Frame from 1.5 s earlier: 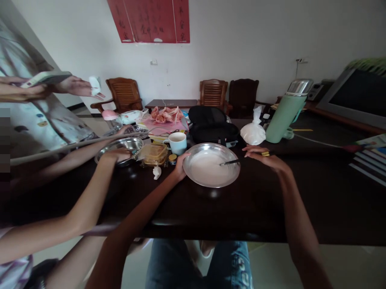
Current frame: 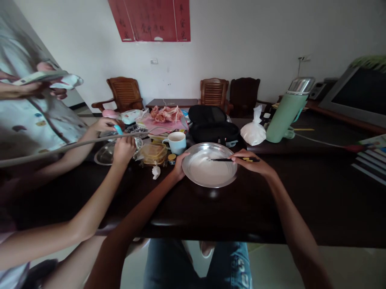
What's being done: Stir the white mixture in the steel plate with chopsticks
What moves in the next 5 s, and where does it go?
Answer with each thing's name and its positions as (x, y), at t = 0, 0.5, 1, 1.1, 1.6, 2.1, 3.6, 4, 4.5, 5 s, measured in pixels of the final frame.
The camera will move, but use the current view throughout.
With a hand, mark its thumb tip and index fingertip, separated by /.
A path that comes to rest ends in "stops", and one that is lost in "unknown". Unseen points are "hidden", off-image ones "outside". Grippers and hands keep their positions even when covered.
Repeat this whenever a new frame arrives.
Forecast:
black chopsticks with gold bands: (234, 160) (233, 160) (238, 159) (247, 162) (247, 163) (243, 169) (229, 162) (227, 165) (232, 161) (238, 158)
right hand: (231, 158)/(230, 163) (230, 160)/(231, 164) (233, 161)/(233, 163) (239, 162)/(239, 165) (238, 162)/(239, 167) (237, 164)/(236, 169) (227, 164)/(226, 165) (227, 163)/(227, 165) (229, 161)/(229, 162) (233, 156)/(234, 160)

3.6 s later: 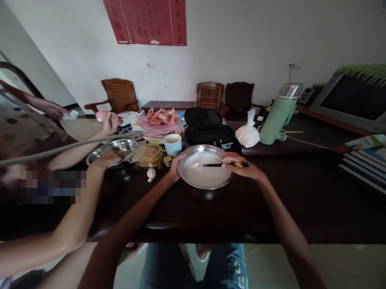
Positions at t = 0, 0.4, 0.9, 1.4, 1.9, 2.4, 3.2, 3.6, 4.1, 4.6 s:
black chopsticks with gold bands: (225, 165) (222, 167) (228, 163) (233, 160) (238, 160) (236, 165) (235, 163) (233, 159) (233, 165) (231, 167)
right hand: (223, 166)/(222, 167) (223, 166)/(223, 167) (225, 163)/(225, 164) (229, 158)/(230, 162) (232, 156)/(234, 161) (230, 157)/(231, 163) (230, 156)/(231, 161) (231, 155)/(231, 159) (229, 160)/(231, 165) (229, 161)/(230, 164)

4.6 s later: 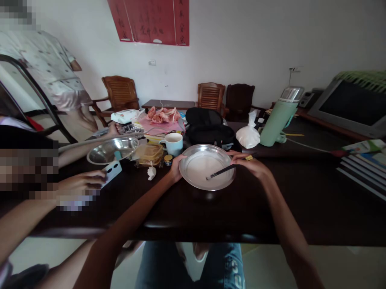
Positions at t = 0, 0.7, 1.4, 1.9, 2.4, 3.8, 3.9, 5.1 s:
black chopsticks with gold bands: (232, 167) (234, 161) (223, 167) (227, 161) (237, 164) (235, 159) stops
right hand: (229, 162)/(230, 164) (232, 156)/(235, 161) (225, 162)/(228, 165) (225, 160)/(228, 162) (231, 161)/(233, 164) (231, 154)/(235, 160) (234, 154)/(237, 160) (225, 160)/(229, 165)

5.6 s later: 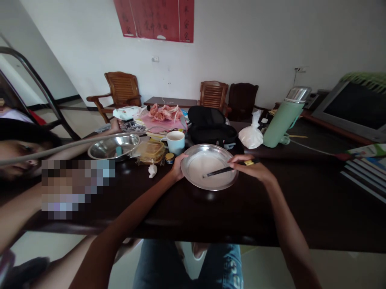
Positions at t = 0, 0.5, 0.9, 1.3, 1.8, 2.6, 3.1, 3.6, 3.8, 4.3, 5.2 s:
black chopsticks with gold bands: (231, 169) (227, 166) (225, 166) (223, 167) (232, 161) (227, 166) (238, 162) (241, 167) (231, 164) (241, 162) (243, 169)

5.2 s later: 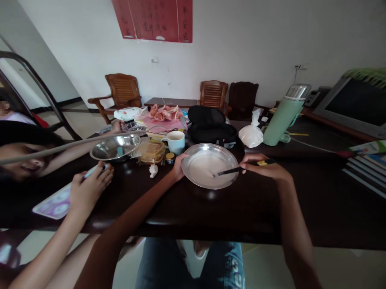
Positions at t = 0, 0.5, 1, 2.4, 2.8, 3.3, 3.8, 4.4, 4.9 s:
black chopsticks with gold bands: (244, 168) (231, 168) (236, 161) (245, 162) (246, 163) (235, 167) (230, 165) (246, 164) (235, 168)
right hand: (234, 165)/(238, 170) (232, 165)/(234, 168) (233, 162)/(239, 163) (237, 156)/(246, 160) (237, 160)/(245, 162) (234, 164)/(239, 165) (232, 164)/(233, 166) (237, 161)/(239, 165) (234, 164)/(234, 167)

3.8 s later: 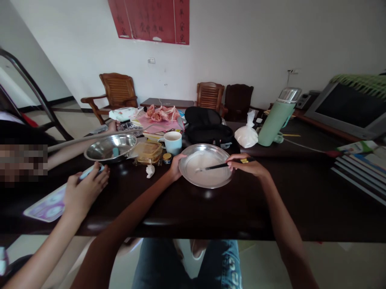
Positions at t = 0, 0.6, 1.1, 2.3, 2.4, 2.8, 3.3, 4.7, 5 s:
black chopsticks with gold bands: (226, 165) (241, 164) (231, 167) (227, 168) (233, 160) (235, 159) (238, 161) (224, 167) (229, 169)

